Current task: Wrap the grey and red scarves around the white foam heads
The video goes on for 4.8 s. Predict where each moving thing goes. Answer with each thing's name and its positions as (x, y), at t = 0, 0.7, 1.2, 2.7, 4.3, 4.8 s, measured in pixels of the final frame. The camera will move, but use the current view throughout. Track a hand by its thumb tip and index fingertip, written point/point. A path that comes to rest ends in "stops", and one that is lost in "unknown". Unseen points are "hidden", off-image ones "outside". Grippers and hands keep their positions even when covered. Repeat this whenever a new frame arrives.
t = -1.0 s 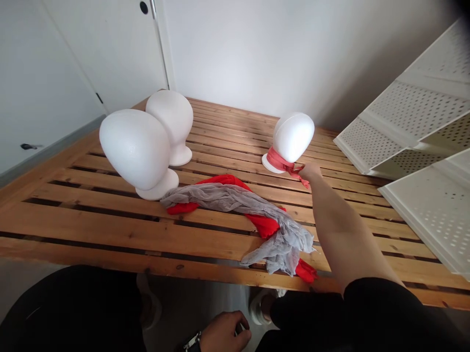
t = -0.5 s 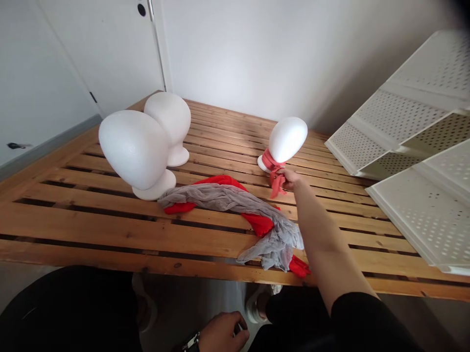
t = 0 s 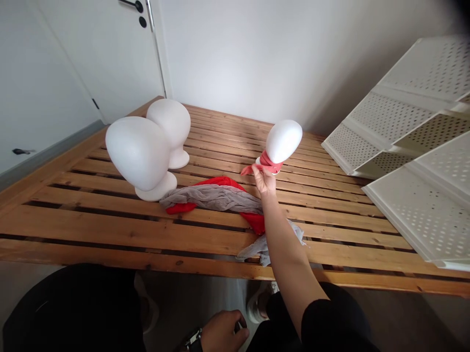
white foam head: (141, 156) (141, 156) hidden (222, 213) (222, 219) (222, 219)
grey scarf: (239, 202) (239, 202) (239, 202) (239, 202) (257, 182) (268, 185)
left hand: (249, 335)/(251, 336) (191, 258)/(193, 252) unknown

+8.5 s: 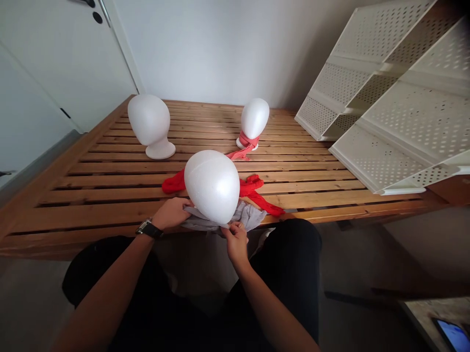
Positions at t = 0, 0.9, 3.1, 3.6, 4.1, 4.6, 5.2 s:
white foam head: (212, 187) (212, 187) (204, 184) (277, 126) (263, 139) stops
grey scarf: (220, 221) (176, 212) hidden (217, 162) (227, 159) (234, 156) (234, 156)
right hand: (225, 226)/(222, 232) (218, 229)/(216, 232) (200, 200)/(219, 158) (269, 132)/(295, 102) (259, 137)/(277, 117) (256, 132)/(275, 115) (253, 194)/(267, 173)

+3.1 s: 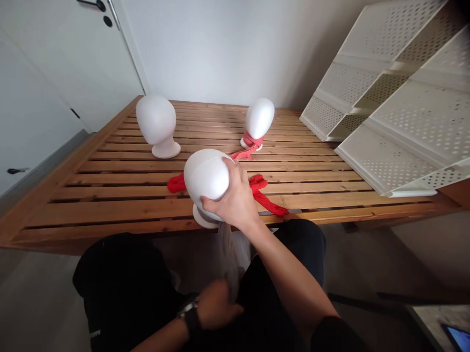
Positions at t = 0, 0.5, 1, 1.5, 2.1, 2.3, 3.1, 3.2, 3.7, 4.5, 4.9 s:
white foam head: (208, 184) (281, 127) (267, 139) stops
white foam head: (157, 123) (157, 123) (157, 123) (157, 123) (157, 121) (156, 120) (208, 169) stops
grey scarf: hidden (221, 162) (230, 159) (237, 157) stops
red scarf: (259, 190) (259, 190) (259, 190) (259, 190) (259, 190) (259, 190) (259, 190) (259, 190) (244, 177) (244, 167) (215, 124)
right hand: (205, 199)/(224, 158) (273, 133)/(300, 103) (263, 138)/(281, 118) (260, 133)/(279, 116) (256, 194)/(271, 173) (255, 197)/(264, 178) (246, 200)/(245, 188) (246, 200)/(245, 188) (252, 200)/(252, 188) (224, 144)/(231, 133) unknown

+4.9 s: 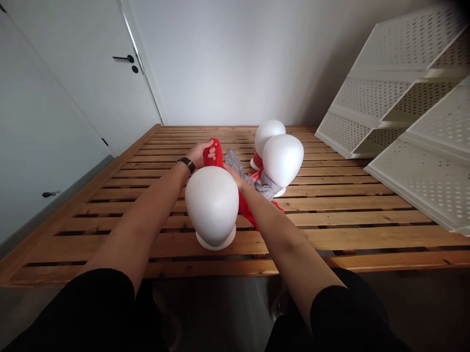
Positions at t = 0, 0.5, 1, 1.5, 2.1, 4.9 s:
red scarf: (217, 159) (214, 165) (250, 228) (262, 245) (260, 255) (205, 277)
left hand: (217, 140)/(215, 147) (195, 142)/(195, 151) (191, 187)/(183, 188) (195, 248)/(187, 254) (204, 272)/(211, 282) (180, 248)/(176, 246)

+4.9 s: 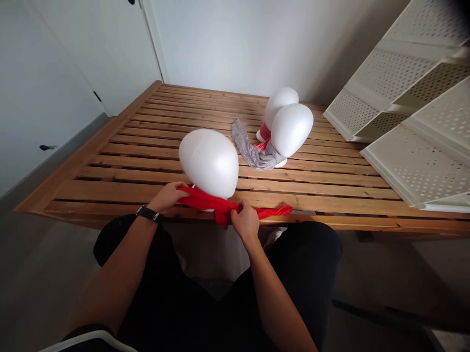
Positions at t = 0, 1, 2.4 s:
red scarf: (220, 207) (201, 202) (196, 211)
left hand: (194, 193)/(190, 192) (173, 206)/(179, 204) (171, 210)/(162, 187)
right hand: (236, 210)/(236, 207) (230, 208)/(228, 207) (219, 213)/(222, 211)

